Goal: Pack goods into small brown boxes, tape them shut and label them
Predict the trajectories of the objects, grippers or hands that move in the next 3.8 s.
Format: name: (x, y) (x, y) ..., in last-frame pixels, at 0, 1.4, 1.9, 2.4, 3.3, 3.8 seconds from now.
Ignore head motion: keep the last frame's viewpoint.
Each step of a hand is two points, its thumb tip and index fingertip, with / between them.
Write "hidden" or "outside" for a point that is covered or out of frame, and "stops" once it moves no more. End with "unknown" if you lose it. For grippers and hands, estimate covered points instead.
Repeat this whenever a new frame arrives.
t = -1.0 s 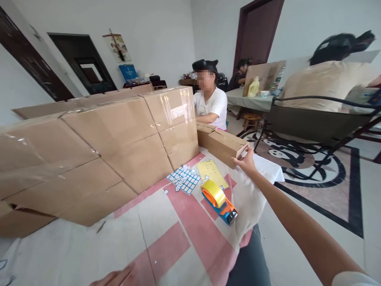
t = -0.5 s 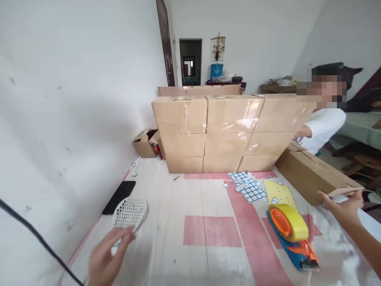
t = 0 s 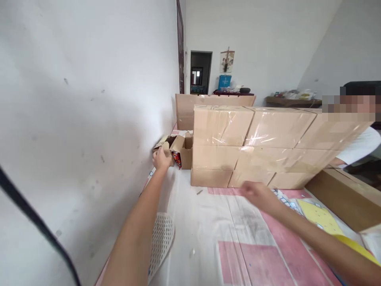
worn brown box with taped flaps: (166, 149) (170, 165) (176, 193) (235, 240) (276, 264) (274, 260)
red snack packet: (177, 159) hidden (215, 216) outside outside outside
left hand: (171, 156)/(165, 149) (168, 176)/(169, 175) (172, 217)/(173, 203) (207, 263)/(208, 249) (223, 271)/(224, 250) (227, 260)/(217, 240)

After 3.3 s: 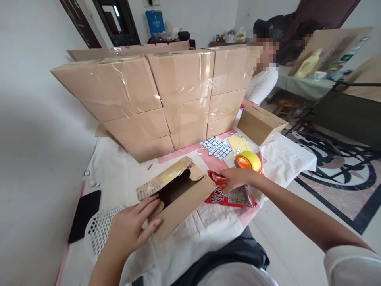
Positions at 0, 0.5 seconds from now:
red snack packet: (229, 191) (254, 150)
left hand: (157, 216)/(160, 202) (161, 207)/(153, 197)
right hand: (224, 192)/(224, 182) (252, 156)/(254, 143)

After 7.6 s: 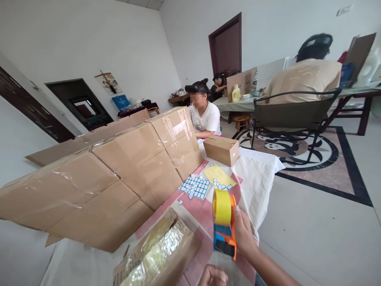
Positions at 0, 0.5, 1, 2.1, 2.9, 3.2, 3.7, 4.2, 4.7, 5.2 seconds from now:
worn brown box with taped flaps: (158, 256) (158, 256) (158, 256) (158, 256) (158, 256) (159, 253) (160, 245) (162, 250) (161, 253) (160, 253)
orange and blue tape dispenser with yellow roll: (224, 222) (232, 242) (244, 269) (236, 191) (233, 189) stops
strip of clear tape: hidden hidden (221, 225) (203, 248) (171, 263) (148, 271) (162, 239) hidden hidden hidden

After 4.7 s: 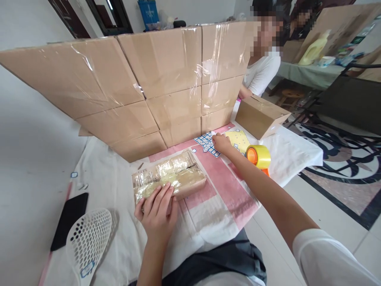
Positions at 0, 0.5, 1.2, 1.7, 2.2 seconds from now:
worn brown box with taped flaps: (170, 180) (169, 179) (169, 180) (161, 187) (157, 188)
small blue and white label: hidden hidden (212, 134) (204, 172) (202, 180)
left hand: (172, 196)/(173, 188) (172, 196)/(173, 189) (172, 197)/(173, 187) (161, 202)/(164, 198) (158, 199)/(161, 196)
right hand: (217, 143)/(212, 141) (215, 141)/(211, 140) (216, 141)/(212, 140) (203, 174)/(201, 166) (200, 182)/(200, 174)

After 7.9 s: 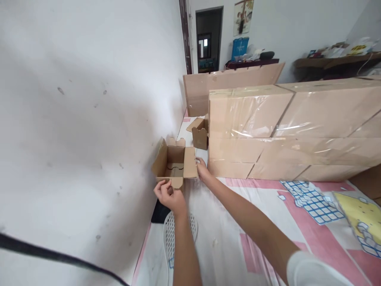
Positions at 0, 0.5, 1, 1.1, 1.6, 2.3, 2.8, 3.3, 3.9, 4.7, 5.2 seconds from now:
brown box with rounded end flaps: (174, 164) (203, 229) (271, 256) (272, 257) (271, 245) (276, 253) (294, 265) (288, 246) (290, 259) (292, 254) (302, 249)
green and white drink carton: hidden (371, 261) (349, 275) (337, 274) (268, 242) (281, 258) outside outside hidden hidden hidden
left hand: (173, 181)/(173, 181) (167, 246)/(166, 252) (218, 235)/(215, 240) (217, 236)/(215, 240) (219, 233)/(218, 238) (223, 235)/(217, 233) (230, 264)/(243, 246) (234, 247)/(234, 233) (237, 237)/(221, 209) (235, 241)/(243, 233) unknown

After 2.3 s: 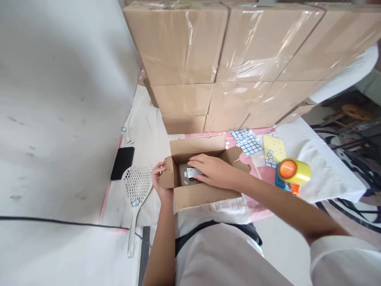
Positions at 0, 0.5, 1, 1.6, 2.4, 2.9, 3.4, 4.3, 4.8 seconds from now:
orange and blue tape dispenser with yellow roll: (292, 176) (292, 176) (292, 176) (292, 176) (292, 176) (292, 176) (292, 176) (300, 191) (294, 228)
brown box with rounded end flaps: (202, 175) (209, 177) (208, 167) (209, 175) (213, 173) (215, 166) (217, 180) (221, 190) (229, 205)
green and white drink carton: (194, 172) (234, 173) (234, 173) hidden hidden hidden hidden hidden hidden
left hand: (168, 173)/(165, 173) (175, 190)/(184, 177) (180, 180)/(180, 171) (181, 172)/(170, 155) (180, 175)/(187, 170) unknown
right hand: (200, 178)/(192, 169) (247, 173)/(225, 162) (244, 172)/(235, 153) (228, 155)/(227, 142) (237, 170)/(224, 162) (238, 171)/(226, 163) (243, 173)/(229, 164) (304, 193)/(298, 188) (336, 233)/(298, 219)

